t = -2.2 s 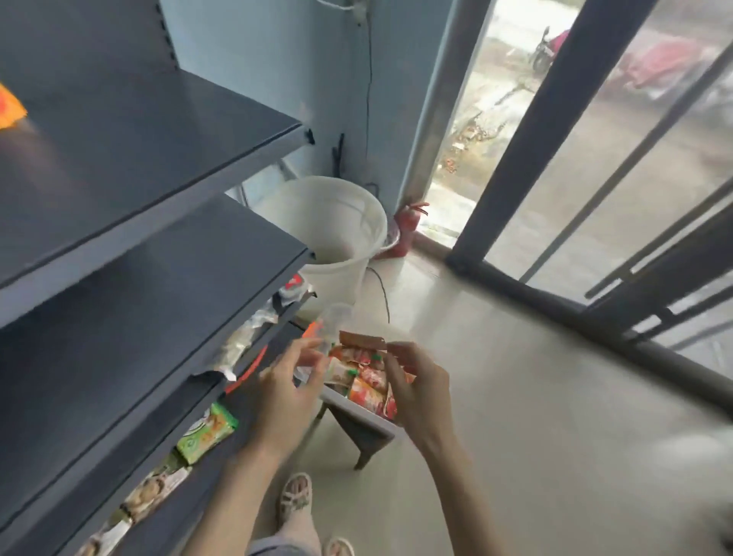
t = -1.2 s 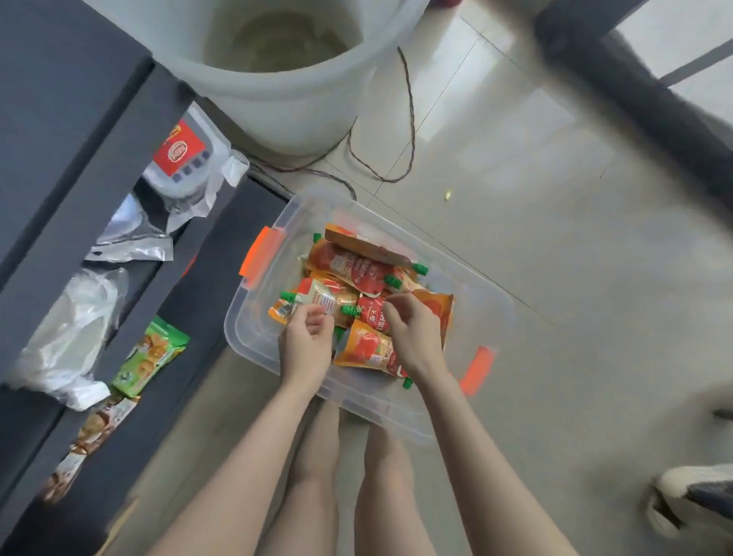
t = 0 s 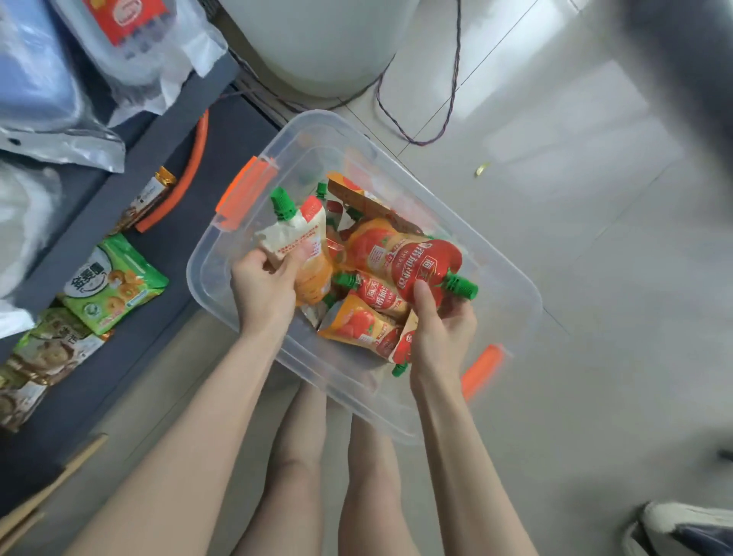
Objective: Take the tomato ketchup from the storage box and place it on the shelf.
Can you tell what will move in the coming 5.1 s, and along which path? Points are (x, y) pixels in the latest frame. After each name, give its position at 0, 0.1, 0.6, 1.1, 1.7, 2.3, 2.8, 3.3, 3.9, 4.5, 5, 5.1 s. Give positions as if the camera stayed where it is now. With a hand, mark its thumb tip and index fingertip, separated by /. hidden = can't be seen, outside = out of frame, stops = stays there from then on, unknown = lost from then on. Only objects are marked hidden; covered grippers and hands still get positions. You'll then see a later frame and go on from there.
red and orange ketchup pouch with green cap: (304, 252) (298, 259) outside hidden hidden hidden hidden hidden hidden hidden hidden hidden
red and orange ketchup pouch with green cap: (401, 258) (409, 272) outside hidden hidden hidden hidden hidden hidden hidden hidden hidden
right hand: (419, 281)/(423, 273) (436, 290)/(444, 290) unknown

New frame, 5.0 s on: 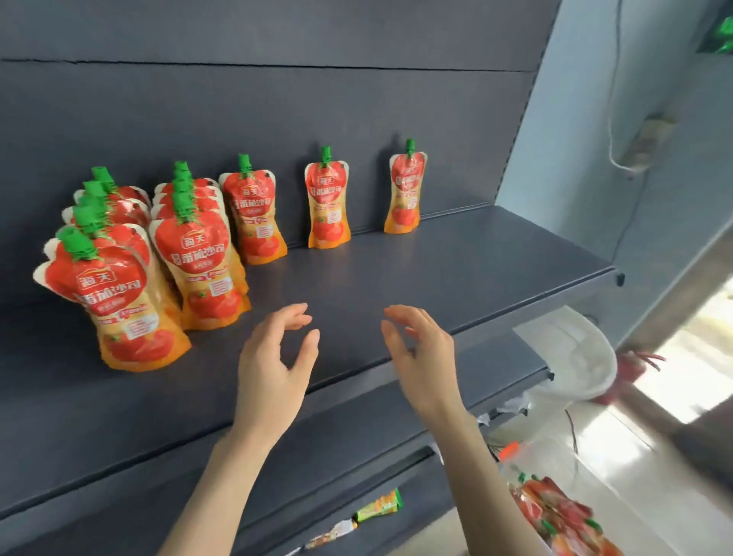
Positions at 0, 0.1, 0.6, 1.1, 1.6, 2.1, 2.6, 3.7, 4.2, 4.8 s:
red and orange ketchup pouch with green cap: hidden hidden hidden (532, 498) (532, 498) (530, 500) (537, 508) (653, 469) (564, 423) (366, 355)
red and orange ketchup pouch with green cap: hidden hidden (554, 499) (554, 499) (554, 499) (569, 515) (563, 509) (700, 509) (610, 439) (428, 357)
left hand: (315, 331)/(308, 308) (386, 349)/(382, 325) (661, 487)/(675, 471) (613, 479)/(613, 473) (553, 488)/(541, 483) (542, 500)/(523, 484) (553, 508)/(535, 503) (664, 490)/(640, 470) (593, 439)/(542, 409) (370, 353)/(367, 337)
right hand: (386, 321)/(382, 312) (456, 349)/(449, 341) (710, 502)/(699, 492) (664, 493)/(654, 488) (579, 497)/(585, 506) (591, 529)/(606, 535) (582, 520)/(579, 530) (689, 457)/(676, 460) (586, 414)/(586, 401) (408, 324)/(402, 310)

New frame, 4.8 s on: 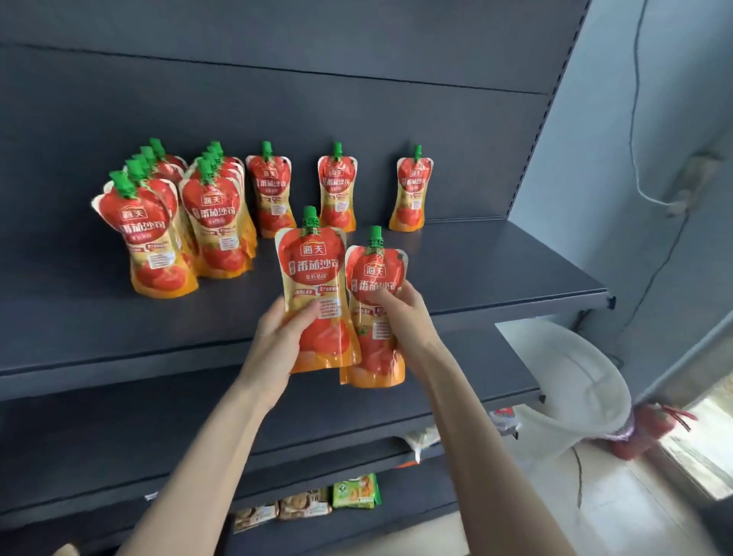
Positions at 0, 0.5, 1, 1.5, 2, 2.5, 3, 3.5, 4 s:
red and orange ketchup pouch with green cap: (317, 298) (241, 240) (216, 248) (214, 244) (216, 240) (217, 239) (218, 239) (217, 234) hidden
red and orange ketchup pouch with green cap: (374, 315) (311, 240) (286, 241) (290, 240) (286, 223) (283, 207) stops
left hand: (322, 298)/(324, 288) (245, 246)/(230, 234) (216, 267)/(203, 250) (209, 268)/(194, 256) (210, 265)/(195, 252) (212, 266)/(196, 253) (214, 268)/(197, 255) (249, 267)/(240, 259) (499, 389)/(496, 383)
right hand: (364, 287)/(364, 277) (301, 225)/(305, 218) (274, 232)/(281, 223) (275, 255)/(294, 239) (276, 236)/(291, 223) (271, 219)/(286, 209) (272, 220)/(287, 211) (325, 239)/(327, 235) (546, 408)/(535, 399)

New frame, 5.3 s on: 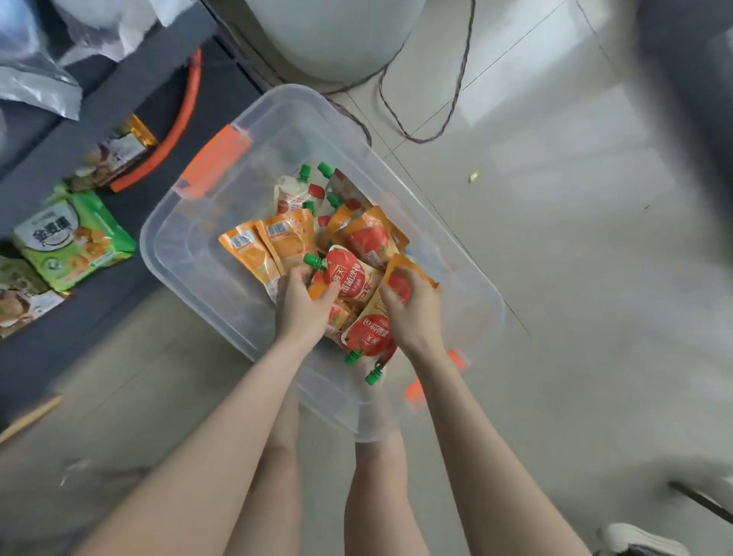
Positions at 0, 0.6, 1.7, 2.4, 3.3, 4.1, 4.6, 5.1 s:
red and orange ketchup pouch with green cap: (349, 277) (351, 273) (275, 292) hidden hidden hidden hidden hidden
red and orange ketchup pouch with green cap: (381, 313) (385, 299) (408, 352) hidden hidden hidden hidden hidden
left hand: (337, 278)/(314, 268) (346, 268)/(326, 276) (265, 257)/(253, 248) unknown
right hand: (382, 281)/(388, 265) (370, 294)/(423, 245) (436, 328)/(452, 328) unknown

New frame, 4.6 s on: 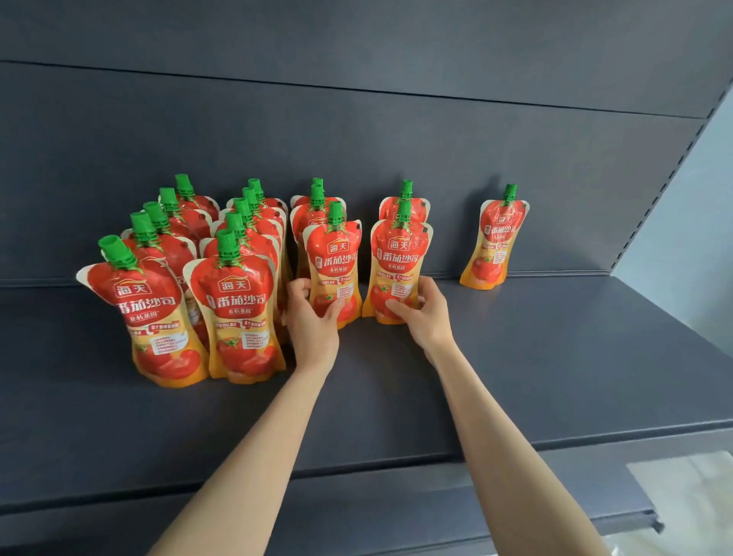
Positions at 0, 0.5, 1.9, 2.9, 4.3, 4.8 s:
red and orange ketchup pouch with green cap: (396, 271) (393, 266) (389, 257) (399, 257) hidden hidden
left hand: (343, 295)/(317, 284) (327, 288)/(300, 270) (326, 290)/(300, 271) (377, 309)/(361, 285) outside outside
right hand: (386, 297)/(401, 278) (385, 293)/(401, 275) (379, 277)/(390, 263) (448, 306)/(456, 289) outside outside

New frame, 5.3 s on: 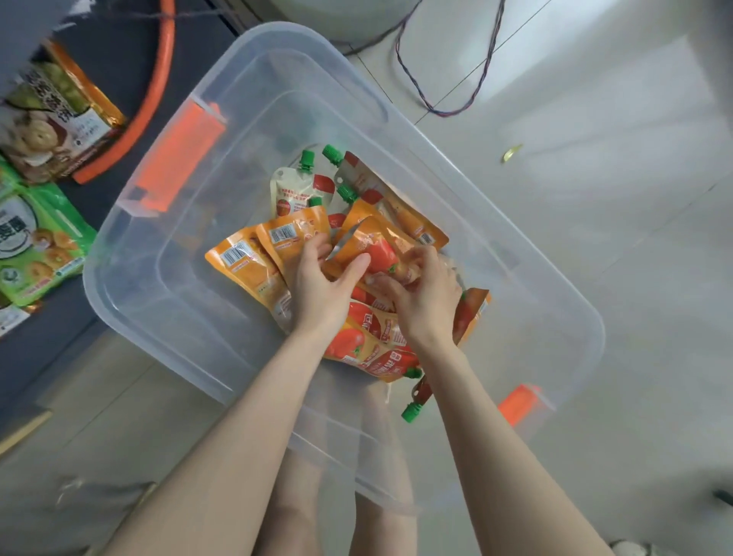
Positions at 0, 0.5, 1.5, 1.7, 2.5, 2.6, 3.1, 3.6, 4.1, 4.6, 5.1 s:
red and orange ketchup pouch with green cap: (376, 257) (314, 260) (333, 261) (324, 260) (292, 313) (272, 386) hidden hidden hidden hidden hidden
red and orange ketchup pouch with green cap: hidden (404, 256) (404, 247) (400, 241) (408, 295) (429, 391) hidden hidden hidden hidden hidden
left hand: (367, 251)/(332, 228) (275, 230)/(257, 242) (330, 276)/(316, 273) (321, 285)/(310, 280) (306, 366)/(302, 322) (291, 436)/(289, 385) unknown
right hand: (378, 269)/(400, 256) (404, 279)/(426, 291) (419, 255)/(428, 267) (429, 258)/(436, 268) (436, 295)/(434, 291) (470, 362)/(451, 362) unknown

